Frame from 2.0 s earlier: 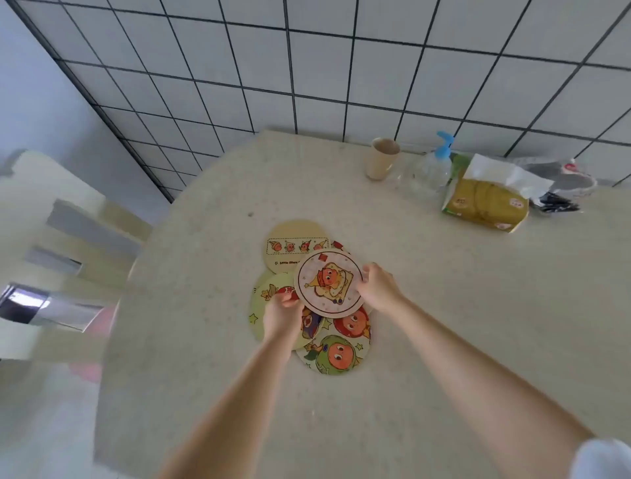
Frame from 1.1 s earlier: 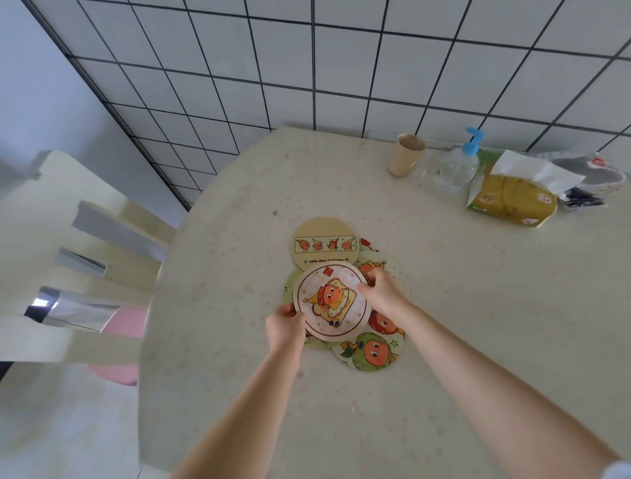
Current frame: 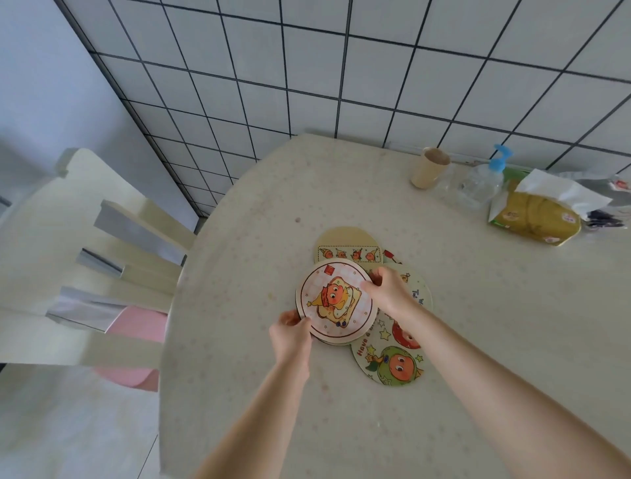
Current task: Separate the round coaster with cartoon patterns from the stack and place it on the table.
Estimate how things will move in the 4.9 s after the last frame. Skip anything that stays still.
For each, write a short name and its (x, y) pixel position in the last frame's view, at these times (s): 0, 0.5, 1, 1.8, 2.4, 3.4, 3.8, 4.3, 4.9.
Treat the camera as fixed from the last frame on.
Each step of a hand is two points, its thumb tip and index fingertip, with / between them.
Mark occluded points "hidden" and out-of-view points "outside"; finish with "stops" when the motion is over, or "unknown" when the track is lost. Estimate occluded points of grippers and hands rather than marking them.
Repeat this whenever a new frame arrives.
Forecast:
pink coaster with toast cartoon: (336, 300) (298, 224) (297, 205) (289, 234) (260, 319) (256, 315) stops
green coaster with red-hooded character: hidden hidden (293, 235) (292, 210) stops
"Have a nice day" coaster: (391, 346) (391, 346) (391, 346) (391, 346) (391, 346) (391, 346) (391, 346) (390, 342) (360, 276)
left hand: (308, 321)/(307, 313) (265, 238)/(270, 227) (270, 214)/(271, 204) (257, 240)/(257, 237) (226, 324)/(226, 321) (221, 309)/(225, 291) (308, 311)/(314, 301) (355, 338)/(359, 319) (325, 270)/(324, 259)
right hand: (363, 282)/(364, 279) (322, 213)/(325, 213) (317, 196)/(319, 193) (315, 220)/(315, 219) (292, 309)/(290, 303) (315, 316)/(313, 310) (404, 322)/(402, 310) (428, 321)/(417, 317) (380, 256)/(377, 251)

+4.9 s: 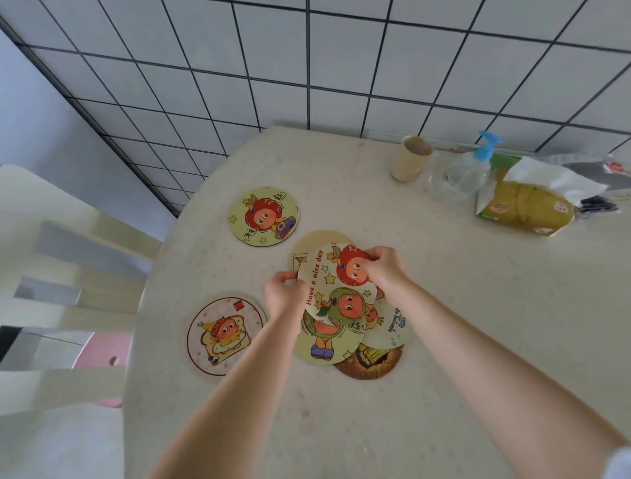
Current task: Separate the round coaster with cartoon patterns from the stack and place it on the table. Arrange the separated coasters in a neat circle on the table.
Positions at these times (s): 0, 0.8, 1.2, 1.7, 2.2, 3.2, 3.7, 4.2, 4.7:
beige coaster with cartoon strip: (314, 249) (303, 241) (288, 306) (268, 414) (269, 437) (293, 467) stops
"Have a nice day" coaster: (338, 283) (334, 270) (331, 330) (308, 459) outside outside outside outside outside
left hand: (299, 281)/(298, 269) (296, 268)/(296, 258) (289, 341)/(291, 330) (260, 478)/(261, 466) outside outside outside/(382, 475) (341, 424)/(343, 401) (287, 324)/(277, 300)
right hand: (359, 261)/(355, 255) (358, 250)/(354, 241) (354, 306)/(353, 293) (332, 426)/(332, 410) (330, 449)/(328, 443) outside outside (462, 414)/(447, 404) (376, 323)/(371, 313)

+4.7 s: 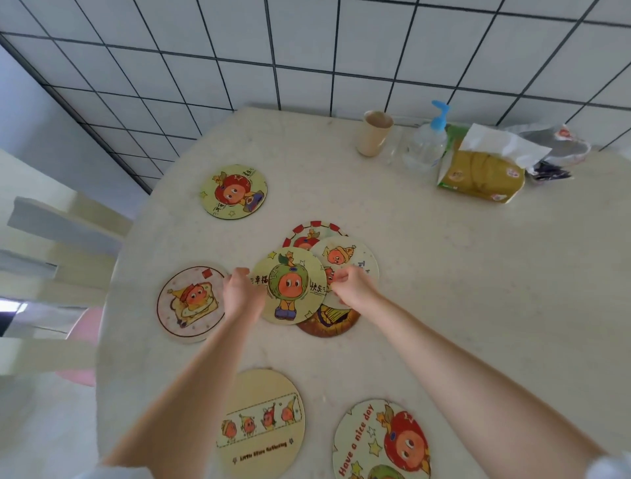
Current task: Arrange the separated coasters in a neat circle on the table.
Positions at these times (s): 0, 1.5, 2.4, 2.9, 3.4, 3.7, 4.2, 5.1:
green coaster with green-hooded character: (288, 285) (343, 271) (437, 375) (506, 469) (502, 469) (514, 471) outside outside
left hand: (253, 289)/(245, 269) (313, 293)/(313, 292) (410, 405)/(414, 402) outside outside outside outside (593, 476)/(587, 454)
right hand: (336, 286)/(333, 278) (370, 258)/(364, 251) (482, 368)/(476, 359) outside/(560, 469) outside/(562, 477) outside outside outside

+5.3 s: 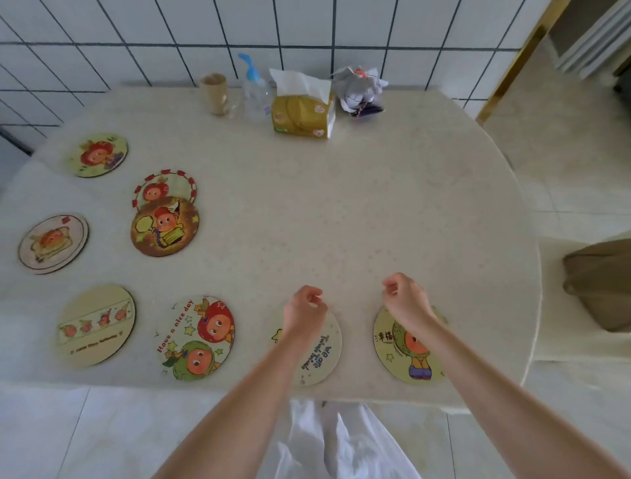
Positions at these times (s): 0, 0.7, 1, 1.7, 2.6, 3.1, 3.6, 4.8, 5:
brown cartoon coaster: (165, 226) (165, 226) (159, 222) (153, 198) (156, 187) (172, 199) (297, 273) (475, 264) (481, 254)
left hand: (317, 302)/(322, 292) (143, 241)/(139, 237) (142, 234)/(133, 229) (134, 210)/(130, 202) (132, 199)/(131, 189) (146, 216)/(144, 204) (264, 288)/(260, 277) (437, 272)/(434, 263) (448, 271)/(443, 265)
right hand: (388, 292)/(384, 283) (214, 218)/(216, 215) (192, 210)/(199, 207) (181, 191)/(180, 191) (182, 180)/(186, 175) (203, 194)/(201, 190) (325, 262)/(322, 255) (494, 250)/(491, 247) (495, 240)/(490, 237)

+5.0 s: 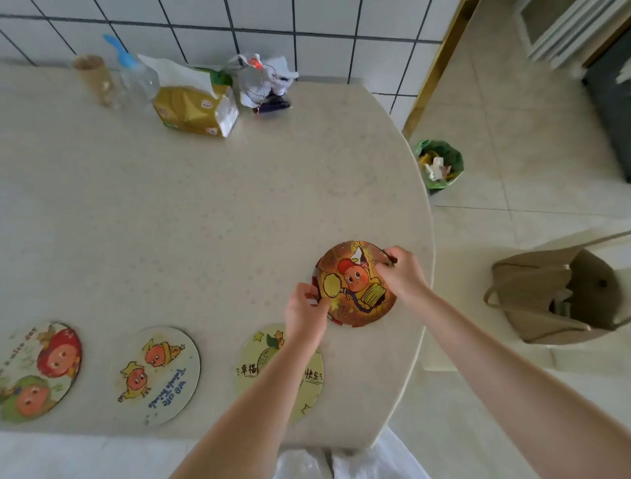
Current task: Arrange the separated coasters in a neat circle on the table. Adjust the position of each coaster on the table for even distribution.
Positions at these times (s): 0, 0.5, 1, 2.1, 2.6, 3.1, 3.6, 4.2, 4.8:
brown cartoon coaster: (356, 282) (354, 278) (350, 221) (346, 179) (345, 177) stops
coaster with red checkered rim: hidden (340, 317) (350, 286) (350, 286) (350, 286) (350, 286) (350, 286) (350, 283) (345, 262)
left hand: (325, 298)/(320, 291) (326, 297)/(321, 290) (314, 227)/(315, 220) (309, 171)/(311, 164) (310, 176)/(311, 167) (304, 174)/(308, 163) (310, 252)/(308, 237) (313, 290)/(310, 276) (307, 260)/(310, 245)
right hand: (379, 264)/(375, 260) (376, 254)/(373, 255) (375, 205)/(374, 202) (381, 181)/(377, 178) (374, 173)/(375, 168) (378, 173)/(374, 169) (390, 251)/(385, 245) (385, 269)/(383, 264) (382, 259)/(378, 254)

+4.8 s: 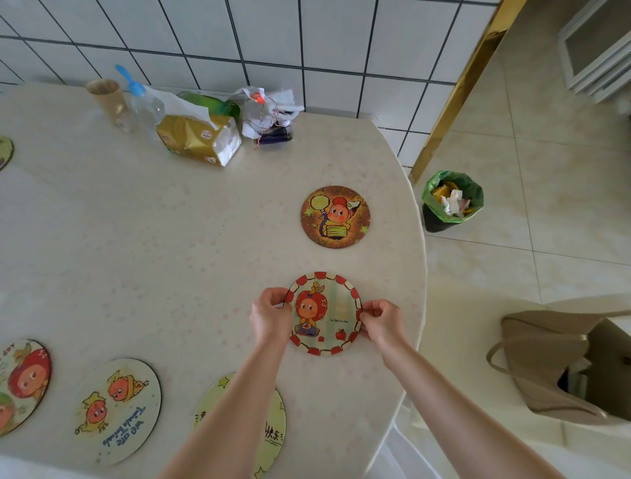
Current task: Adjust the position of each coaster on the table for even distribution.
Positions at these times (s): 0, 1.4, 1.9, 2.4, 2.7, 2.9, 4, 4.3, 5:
green coaster with green-hooded character: (242, 425) (256, 409) (256, 422) (254, 435) stops
pale coaster with blue lettering: (114, 411) (114, 411) (114, 411) (114, 411) (114, 411) (114, 411) (129, 411) (124, 411) (130, 416)
left hand: (283, 306)/(288, 291) (186, 430)/(194, 405) (200, 436)/(206, 417) (204, 443)/(210, 425) (202, 440)/(210, 420) (197, 448)/(207, 425) (110, 377)/(134, 347) (114, 379)/(138, 346) (77, 417)/(80, 412)
right hand: (364, 314)/(361, 308) (283, 440)/(289, 417) (289, 443)/(287, 431) (292, 459)/(289, 446) (296, 452)/(293, 442) (300, 444)/(295, 435) (140, 462)/(127, 455) (122, 447)/(131, 436) (131, 423)/(142, 411)

